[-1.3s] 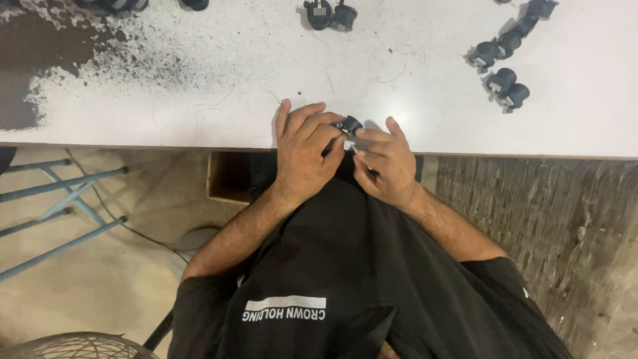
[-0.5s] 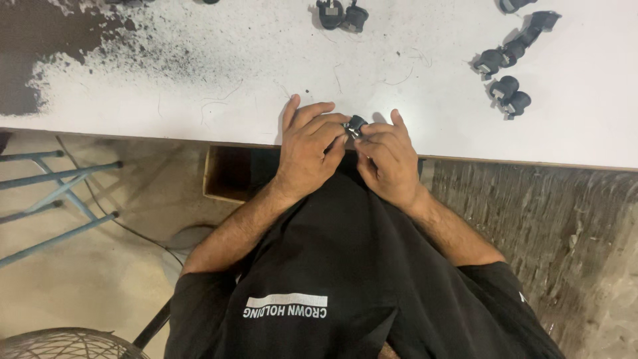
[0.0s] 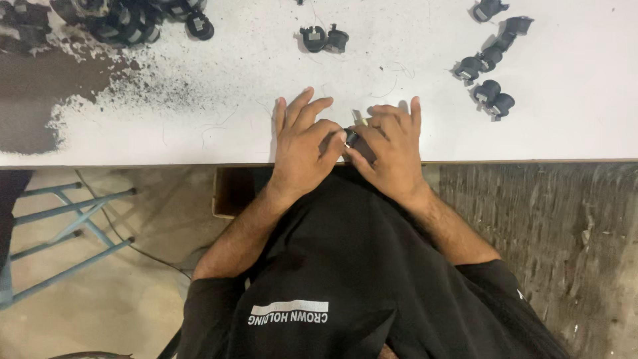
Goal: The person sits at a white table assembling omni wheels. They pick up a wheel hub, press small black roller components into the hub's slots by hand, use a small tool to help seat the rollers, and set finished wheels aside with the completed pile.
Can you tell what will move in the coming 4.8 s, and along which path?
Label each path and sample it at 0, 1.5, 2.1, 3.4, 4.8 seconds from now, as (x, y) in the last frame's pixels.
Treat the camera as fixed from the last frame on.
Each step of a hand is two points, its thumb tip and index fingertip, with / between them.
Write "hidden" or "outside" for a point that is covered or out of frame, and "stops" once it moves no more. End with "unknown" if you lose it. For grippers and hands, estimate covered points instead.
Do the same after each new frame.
small blade with taped handle: (359, 120) (353, 130) (362, 168) (505, 41) hidden
small black roller component: (350, 137) (340, 146) (352, 146) (435, 68) hidden
left hand: (341, 138)/(338, 136) (323, 151)/(320, 145) (343, 155)/(335, 153) (369, 87)/(372, 51) (338, 138)/(339, 124)
right hand: (351, 153)/(356, 131) (341, 161)/(349, 139) (356, 165)/(361, 159) (512, 44)/(521, 40) unknown

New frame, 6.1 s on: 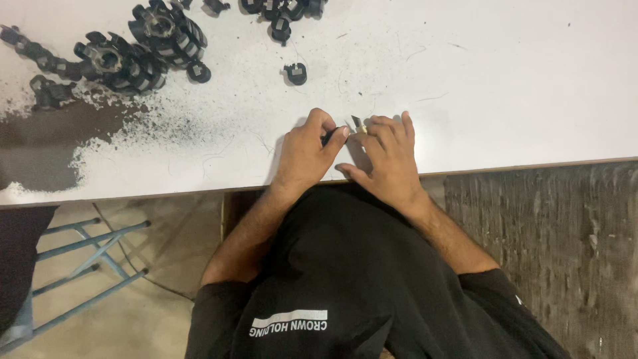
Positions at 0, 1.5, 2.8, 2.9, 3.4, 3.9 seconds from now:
small blade with taped handle: (360, 126) (362, 164) (355, 175) (351, 176) (347, 166) (375, 131)
small black roller component: (331, 136) (343, 149) stops
left hand: (346, 130)/(333, 128) (339, 165)/(334, 152) (334, 163)/(332, 160) (334, 163)/(332, 159) (332, 167)/(332, 159) (310, 155)/(295, 136)
right hand: (347, 167)/(356, 136) (359, 168)/(368, 159) (351, 173)/(355, 172) (350, 176)/(353, 175) (353, 171)/(349, 170) (363, 163)/(367, 145)

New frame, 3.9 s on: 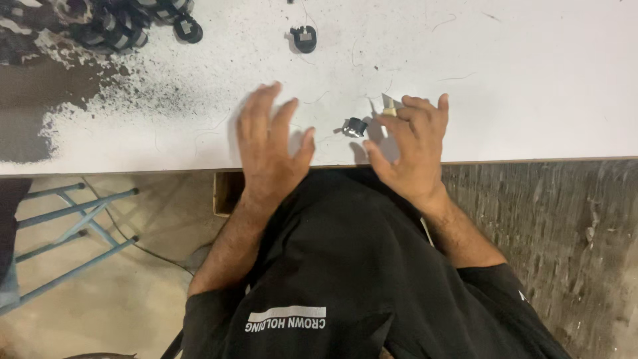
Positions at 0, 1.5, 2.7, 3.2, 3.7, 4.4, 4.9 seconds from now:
small blade with taped handle: (389, 107) (361, 128) (365, 124) (366, 125) (363, 123) (367, 122) (379, 126)
small black roller component: (355, 127) (345, 147) (348, 141) (350, 141) (349, 141) (351, 141) (352, 134)
left hand: (315, 130)/(299, 109) (326, 129)/(324, 127) (327, 153)/(326, 142) (332, 142)/(333, 146) (337, 141)/(335, 137) (337, 142)/(334, 138) (340, 145)/(334, 142)
right hand: (372, 142)/(380, 123) (351, 159)/(355, 140) (349, 155)/(359, 136) (349, 155)/(363, 139) (350, 156)/(360, 138) (353, 154)/(363, 138) (368, 148)/(371, 140)

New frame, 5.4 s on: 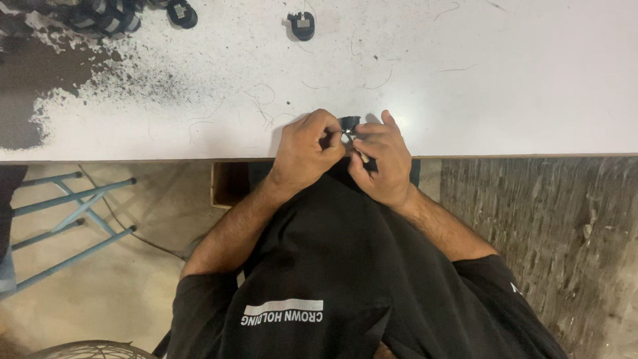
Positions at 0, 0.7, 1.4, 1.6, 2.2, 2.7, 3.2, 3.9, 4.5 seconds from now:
small blade with taped handle: (361, 153) (361, 151) (391, 101) (372, 101) (374, 108) (373, 110) (375, 151) (369, 158) (370, 158)
small black roller component: (349, 126) (350, 124) (434, 43) stops
small black roller component: (302, 26) (302, 26) (315, 61) (350, 127) (358, 127) stops
left hand: (337, 135)/(332, 130) (336, 133)/(333, 130) (314, 72)/(320, 51) (337, 134)/(348, 116) (334, 137)/(343, 128) (341, 139)/(343, 133) (348, 139)/(342, 133) (354, 141)/(348, 141) (344, 140)/(342, 142)
right hand: (354, 150)/(359, 143) (355, 149)/(354, 142) (391, 124)/(382, 112) (356, 141)/(361, 116) (355, 143)/(366, 120) (354, 144)/(364, 120) (373, 151)/(379, 144) (362, 154)/(366, 148) (362, 153)/(365, 148)

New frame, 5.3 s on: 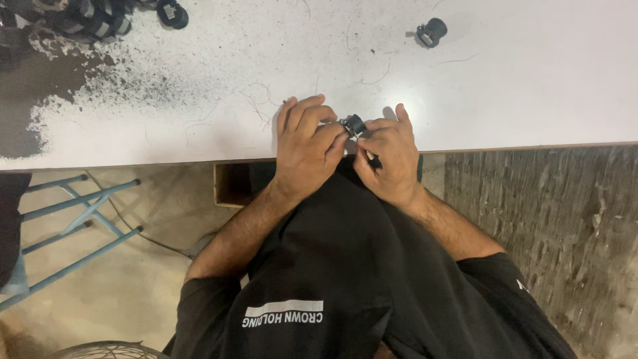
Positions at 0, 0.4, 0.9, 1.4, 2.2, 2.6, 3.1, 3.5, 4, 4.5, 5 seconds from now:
small blade with taped handle: (368, 153) (362, 145) (353, 138) (390, 95) (370, 104) (370, 104) (381, 111) (364, 113) stops
small black roller component: (354, 126) (353, 124) (335, 87) (335, 87) (352, 125) (355, 129) (361, 136) (360, 137) (352, 134) stops
left hand: (342, 136)/(340, 131) (343, 140)/(342, 133) (336, 138)/(330, 134) (303, 62)/outside (342, 135)/(345, 116) (334, 138)/(339, 117) (354, 151)/(358, 127) (349, 155)/(343, 147) (332, 151)/(330, 146) (336, 140)/(333, 131) (335, 136)/(334, 129)
right hand: (361, 148)/(364, 145) (363, 149)/(365, 150) (365, 144)/(361, 140) (398, 117)/(387, 110) (360, 138)/(367, 119) (360, 142)/(365, 120) (366, 147)/(372, 126) (360, 153)/(365, 129) (353, 147)/(366, 127) stops

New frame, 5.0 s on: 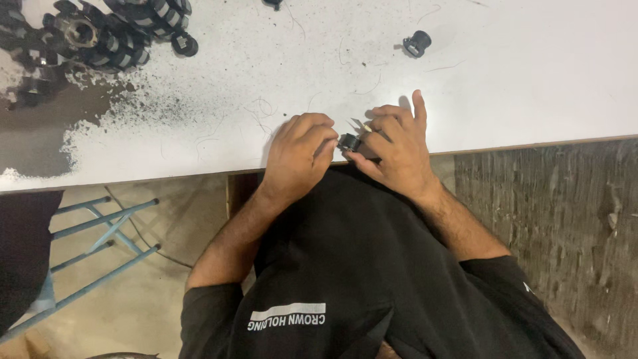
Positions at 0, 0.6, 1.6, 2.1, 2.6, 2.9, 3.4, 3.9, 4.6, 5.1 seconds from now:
small blade with taped handle: (363, 127) (369, 156) (379, 149) (391, 144) (406, 40) (371, 102) outside (221, 191) (340, 110) (343, 104)
small black roller component: (348, 143) (356, 136) (366, 130) (376, 121) (387, 96) (410, 70) hidden hidden hidden hidden
stack of black slotted wheel hubs: (155, 15) (155, 15) (155, 15) (155, 15) (155, 15) (155, 15) (155, 15) (155, 15) outside (187, 65)
left hand: (334, 146)/(333, 139) (346, 144)/(338, 142) (355, 141)/(350, 136) (359, 142)/(355, 136) (331, 145)/(328, 140) (310, 152)/(312, 147) (197, 150)/(190, 146) (172, 128)/(158, 115) outside (225, 83)/outside
right hand: (351, 157)/(363, 137) (366, 157)/(368, 146) (375, 148)/(372, 141) (390, 138)/(390, 128) (397, 60)/(404, 50) (378, 107)/(387, 99) (599, 10)/(605, 4) (226, 190)/(228, 179) (343, 120)/(341, 113) (342, 115)/(350, 105)

